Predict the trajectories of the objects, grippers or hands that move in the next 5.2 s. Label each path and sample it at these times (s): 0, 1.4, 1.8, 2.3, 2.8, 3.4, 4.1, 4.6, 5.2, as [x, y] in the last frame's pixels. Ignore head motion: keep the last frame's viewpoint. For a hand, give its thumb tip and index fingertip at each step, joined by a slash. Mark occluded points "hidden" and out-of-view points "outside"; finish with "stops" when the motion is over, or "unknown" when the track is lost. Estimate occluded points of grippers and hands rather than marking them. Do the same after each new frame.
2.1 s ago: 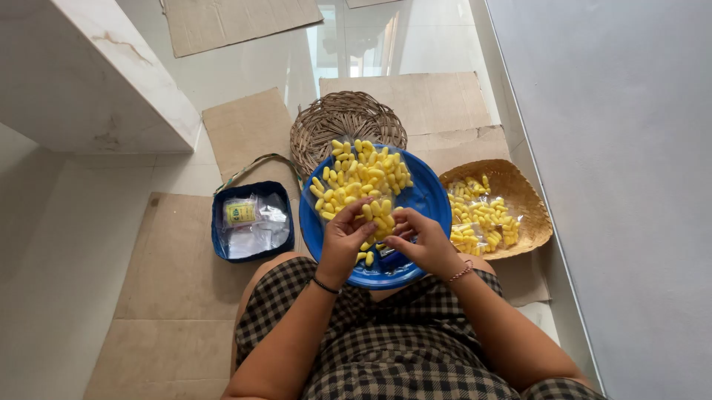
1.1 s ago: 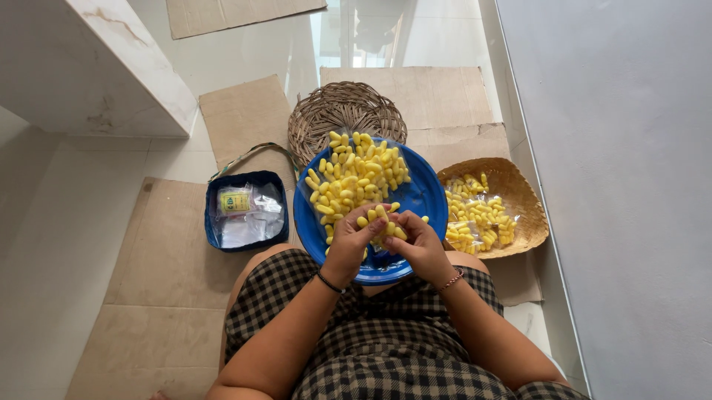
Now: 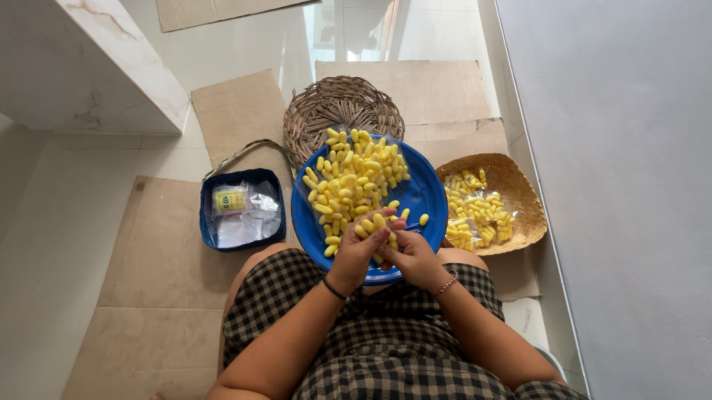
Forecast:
small clear packet of yellow snacks: [377, 231] [499, 203] stops
small clear packet of yellow snacks: hidden hidden hidden [325, 202] [332, 228] [352, 249] [354, 249] [356, 255] [355, 255]
left hand: [389, 227]/[393, 211] [267, 211]/[269, 203] [313, 220]/[304, 209] [320, 225]/[306, 207] [350, 235]/[335, 206] [364, 244]/[364, 234] [367, 252]/[358, 232] [365, 247]/[360, 235] [357, 239]/[355, 236]
right hand: [376, 245]/[377, 252] [490, 208]/[507, 196] [406, 202]/[403, 191] [329, 209]/[332, 207] [341, 230]/[341, 231] [354, 234]/[360, 227] [366, 249]/[354, 238] [365, 253]/[356, 248] [368, 245]/[369, 245]

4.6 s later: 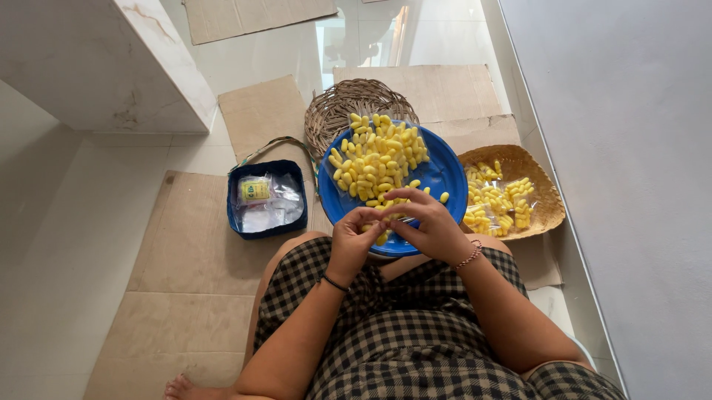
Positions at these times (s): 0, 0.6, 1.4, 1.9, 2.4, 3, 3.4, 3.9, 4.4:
blue stapler: hidden hidden hidden hidden hidden [410, 224] [428, 207] [413, 224] [412, 225]
left hand: [389, 221]/[383, 211] [381, 212]/[379, 210] [377, 210]/[381, 216] [401, 233]/[383, 199] [394, 226]/[390, 215] [393, 219]/[385, 211] [391, 219]/[384, 210] [394, 224]/[393, 216] [394, 225]/[394, 216]
right hand: [390, 224]/[382, 218] [392, 216]/[393, 217] [397, 218]/[389, 204] [395, 219]/[392, 217] [393, 217]/[396, 217] [419, 234]/[410, 208] [423, 218]/[417, 195] [405, 241]/[409, 213] [405, 240]/[410, 218]

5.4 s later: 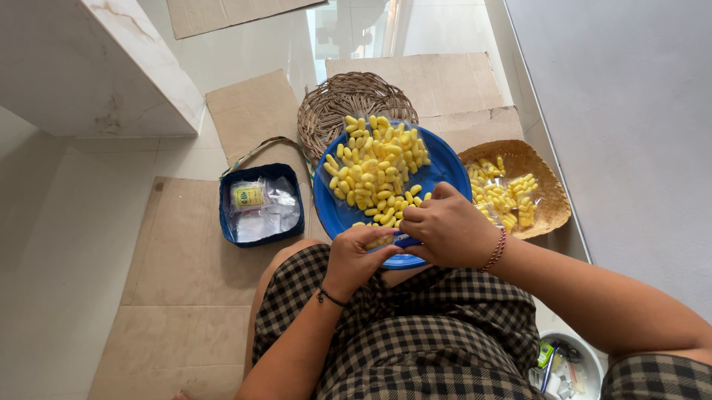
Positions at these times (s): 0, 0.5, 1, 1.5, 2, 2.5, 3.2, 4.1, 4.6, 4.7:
small clear packet of yellow snacks: [377, 239] [375, 238] [376, 240] [381, 241] [378, 240] [366, 228] [404, 196] [403, 205] [387, 214] [390, 217]
blue stapler: [409, 239] [412, 234] [411, 237] [411, 238] [409, 238] [420, 219] [410, 238] stops
left hand: [402, 248]/[397, 227] [390, 232]/[392, 223] [392, 237]/[397, 228] [404, 252]/[400, 222] [401, 251]/[399, 223] [382, 226]/[380, 205] [408, 199]/[396, 181] [401, 214]/[389, 191] [386, 204]/[401, 192] [402, 214]/[406, 192]
right hand: [401, 249]/[410, 231] [404, 252]/[411, 221] [402, 254]/[408, 227] [405, 252]/[412, 229] [400, 247]/[408, 229] [405, 235]/[411, 203] [420, 207]/[416, 188] [406, 215]/[416, 206] [394, 224]/[403, 200] [398, 229]/[402, 221]

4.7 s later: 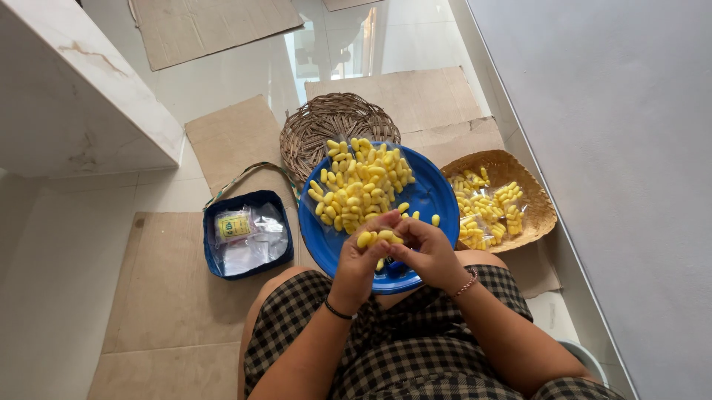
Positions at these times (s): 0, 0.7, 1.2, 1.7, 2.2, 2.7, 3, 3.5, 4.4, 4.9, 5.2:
small clear packet of yellow snacks: [379, 238] [368, 228] [382, 237] [380, 235] [377, 236] [468, 157] [481, 166] hidden hidden hidden hidden
tan square woven basket: [498, 202] [498, 202] [498, 202] [498, 202] [498, 202] [498, 202] [498, 202] [498, 202] [498, 202] [496, 202] [495, 185]
pile of yellow snack packets: [486, 209] [486, 209] [486, 209] [486, 209] [486, 209] [486, 209] [486, 209] [486, 209] [486, 209] [486, 209] [479, 181]
left hand: [392, 236]/[393, 212] [377, 228]/[373, 202] [390, 231]/[400, 222] [392, 235]/[400, 221] [391, 233]/[397, 216] [361, 227]/[366, 194] [355, 224]/[356, 194] [335, 213]/[331, 194] [344, 214]/[345, 197] [310, 209]/[304, 193] [320, 202]/[298, 183]
right hand: [389, 249]/[392, 241] [369, 266]/[383, 245] [382, 251]/[387, 238] [386, 248]/[386, 241] [381, 245]/[377, 239] [471, 163]/[471, 158] [483, 172]/[488, 166] [441, 182]/[439, 172] [485, 223]/[502, 210] [503, 233]/[501, 250] [503, 234]/[499, 239]

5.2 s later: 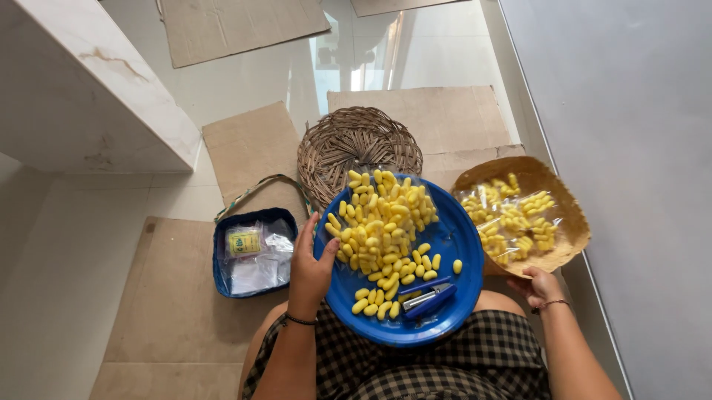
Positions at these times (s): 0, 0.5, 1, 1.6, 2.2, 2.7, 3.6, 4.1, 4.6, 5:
tan square woven basket: [520, 217] [489, 122] [427, 108] [421, 92] [441, 95] [420, 90] [425, 92] [491, 109] [520, 215] [529, 236]
pile of yellow snack packets: [506, 220] [480, 130] [411, 117] [386, 122] [369, 136] [357, 138] [359, 146] stops
left hand: [337, 236]/[315, 211] [334, 241]/[322, 209] [330, 245]/[328, 212] [330, 245]/[329, 211] [329, 244]/[328, 212] [329, 243]/[328, 210] [330, 244]/[329, 211] [330, 245]/[329, 212] [298, 193]/[295, 176] [315, 176]/[297, 153]
right hand: [523, 269]/[517, 272] [502, 173]/[512, 170] [460, 137]/[476, 106] [450, 120]/[469, 87] [463, 127]/[485, 101] [443, 123]/[470, 90] [451, 134]/[478, 101] [497, 166]/[511, 159] [532, 263]/[530, 264] [531, 287]/[533, 288]

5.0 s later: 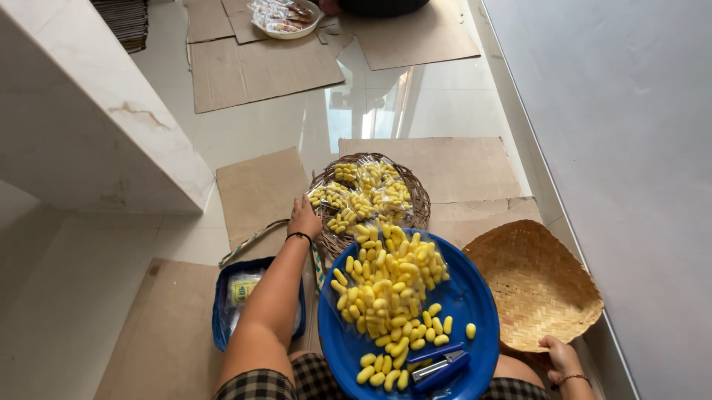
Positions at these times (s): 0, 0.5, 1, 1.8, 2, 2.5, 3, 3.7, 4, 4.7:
tan square woven basket: [533, 286] [521, 292] [515, 287] [496, 276] [487, 273] stops
small clear packet of yellow snacks: hidden hidden hidden hidden hidden hidden hidden hidden [357, 314] [366, 334]
left hand: [319, 217]/[303, 195] [322, 239]/[328, 232] [314, 233]/[300, 214] [311, 230]/[299, 211] [314, 236]/[300, 214] [311, 220]/[304, 213] [287, 316]/[285, 293] [339, 357]/[340, 339] [378, 358]/[365, 321] [367, 332]/[366, 317]
right hand: [539, 340]/[541, 341] [531, 349]/[544, 351] [525, 343]/[539, 348] [519, 307]/[523, 308] [504, 315]/[503, 315] [546, 309]/[551, 302] [475, 314]/[469, 305] [391, 278]/[396, 279] [405, 289]/[407, 290] [468, 334]/[465, 316]

